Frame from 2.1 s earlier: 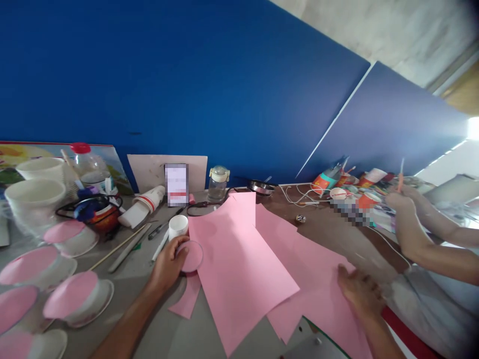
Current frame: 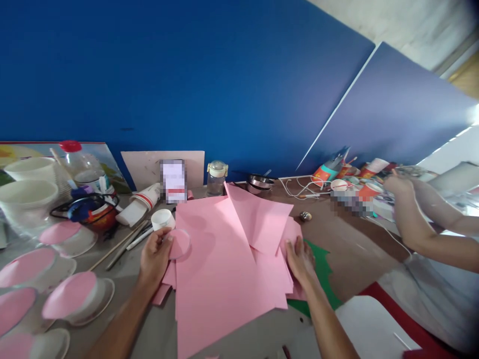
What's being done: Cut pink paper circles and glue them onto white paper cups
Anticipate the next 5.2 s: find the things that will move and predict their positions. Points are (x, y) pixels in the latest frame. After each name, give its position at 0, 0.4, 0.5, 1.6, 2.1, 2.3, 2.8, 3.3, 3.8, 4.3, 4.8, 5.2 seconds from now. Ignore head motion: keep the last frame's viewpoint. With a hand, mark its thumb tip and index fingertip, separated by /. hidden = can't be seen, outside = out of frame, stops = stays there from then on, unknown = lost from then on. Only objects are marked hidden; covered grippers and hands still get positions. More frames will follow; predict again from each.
pink paper circle: (178, 243) (177, 244) (178, 243) (178, 244) (178, 244) (178, 245) (165, 239) (170, 242) (183, 232) (143, 225) (164, 230) (160, 229)
bunch of pink paper sheets: (295, 257) (293, 251) (298, 258) (309, 239) (275, 237) (264, 236) (240, 235) (251, 247) stops
left hand: (174, 234)/(170, 230) (174, 234)/(170, 229) (174, 234)/(170, 229) (175, 235)/(171, 230) (174, 235)/(171, 230) (174, 235)/(171, 231) (158, 232)/(152, 228) (164, 234)/(156, 228) (175, 238)/(166, 228) (149, 233)/(145, 241) (163, 236)/(161, 242) (161, 235)/(159, 241)
right hand: (287, 242)/(298, 239) (287, 224)/(293, 219) (291, 224)/(294, 220) (306, 208)/(306, 201) unknown

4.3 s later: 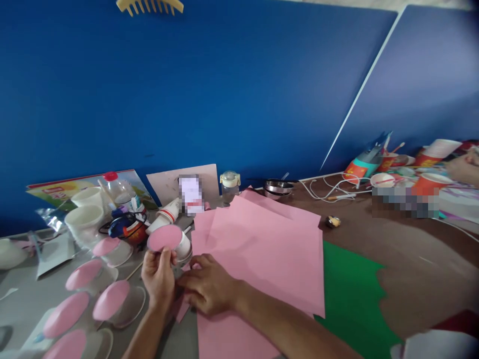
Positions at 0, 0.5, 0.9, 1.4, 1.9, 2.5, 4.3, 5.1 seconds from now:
pink paper circle: (165, 238) (183, 243) (180, 241) (181, 242) (176, 240) (183, 244) (201, 252) (187, 238)
black-handled scissors: hidden (197, 256) (195, 257) (197, 250) (199, 243) (212, 221) (186, 254) (215, 241)
left hand: (170, 246)/(167, 253) (182, 248)/(181, 254) (181, 248)/(180, 252) (181, 248)/(180, 253) (179, 247)/(180, 252) (187, 252)/(184, 248) (201, 256)/(198, 254) (187, 245)/(187, 248)
right hand: (186, 297)/(178, 284) (190, 287)/(195, 281) (197, 268)/(195, 269) (189, 276)/(190, 271) (203, 241)/(201, 246) (240, 205)/(239, 210) (199, 274)/(196, 254) (212, 250)/(208, 237)

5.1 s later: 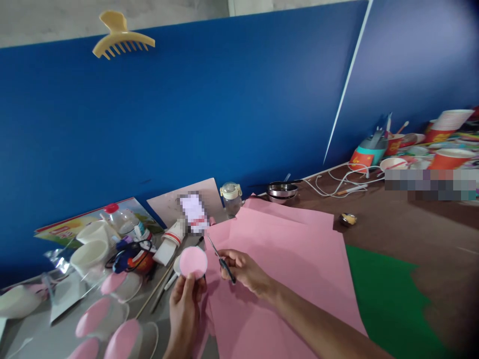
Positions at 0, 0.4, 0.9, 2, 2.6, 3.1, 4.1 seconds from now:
pink paper circle: (193, 262) (182, 264) (179, 265) (182, 265) (182, 265) (182, 265) (177, 265)
black-handled scissors: (222, 262) (219, 280) (208, 288) (205, 292) (205, 292) (205, 293) (215, 287)
left hand: (194, 272)/(195, 274) (183, 272)/(184, 278) (180, 273)/(182, 279) (180, 274)/(187, 282) (181, 274)/(187, 282) (181, 273)/(187, 281) (177, 273)/(184, 280)
right hand: (220, 274)/(215, 258) (216, 289)/(214, 283) (213, 302)/(210, 296) (209, 308)/(208, 300) (206, 310)/(207, 300) (205, 308)/(207, 302) (214, 300)/(216, 291)

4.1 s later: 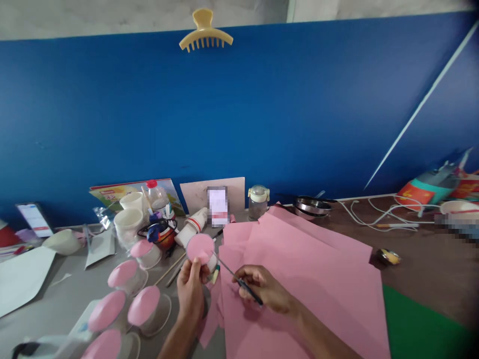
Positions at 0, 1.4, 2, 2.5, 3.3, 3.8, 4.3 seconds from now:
pink paper circle: (201, 248) (230, 260) (232, 260) (231, 260) (232, 261) (233, 280) (224, 281)
black-handled scissors: (239, 280) (247, 261) stops
left hand: (201, 256)/(204, 265) (228, 266)/(231, 271) (233, 271)/(233, 279) (235, 271)/(233, 268) (221, 269)/(228, 266) (233, 277)/(233, 272) (232, 279)/(231, 275)
right hand: (235, 292)/(234, 284) (251, 257)/(244, 256) (243, 267)/(243, 275) (236, 273)/(242, 280) (238, 272)/(240, 275) (241, 275)/(241, 278) (235, 280)/(237, 286)

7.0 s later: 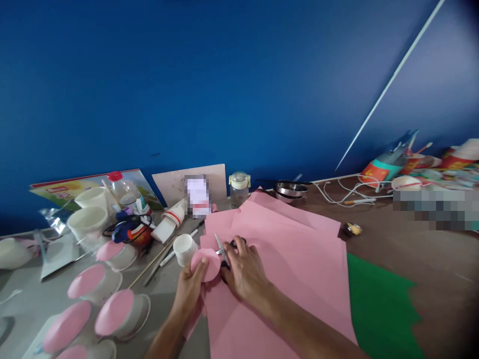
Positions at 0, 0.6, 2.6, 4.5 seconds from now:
black-handled scissors: (225, 255) (224, 256) (223, 287) (232, 261)
right hand: (226, 268)/(224, 247) (225, 271)/(230, 260) (215, 262)/(214, 283) (230, 277)/(225, 269)

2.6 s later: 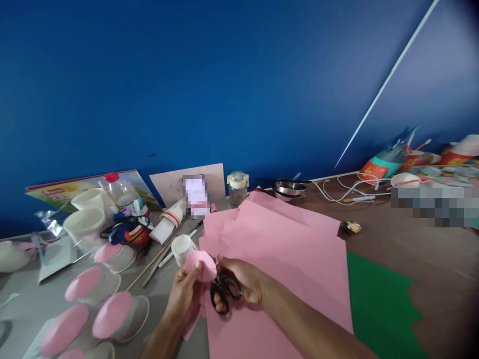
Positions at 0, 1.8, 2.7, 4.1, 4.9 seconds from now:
pink paper circle: hidden (202, 268) (200, 266) (205, 273) (208, 277)
black-handled scissors: (222, 287) (231, 261) (228, 266) (231, 265) (234, 268)
right hand: (213, 262)/(212, 283) (228, 277)/(223, 269) (224, 279)/(220, 272) (228, 279)/(222, 272) (235, 283)/(227, 277)

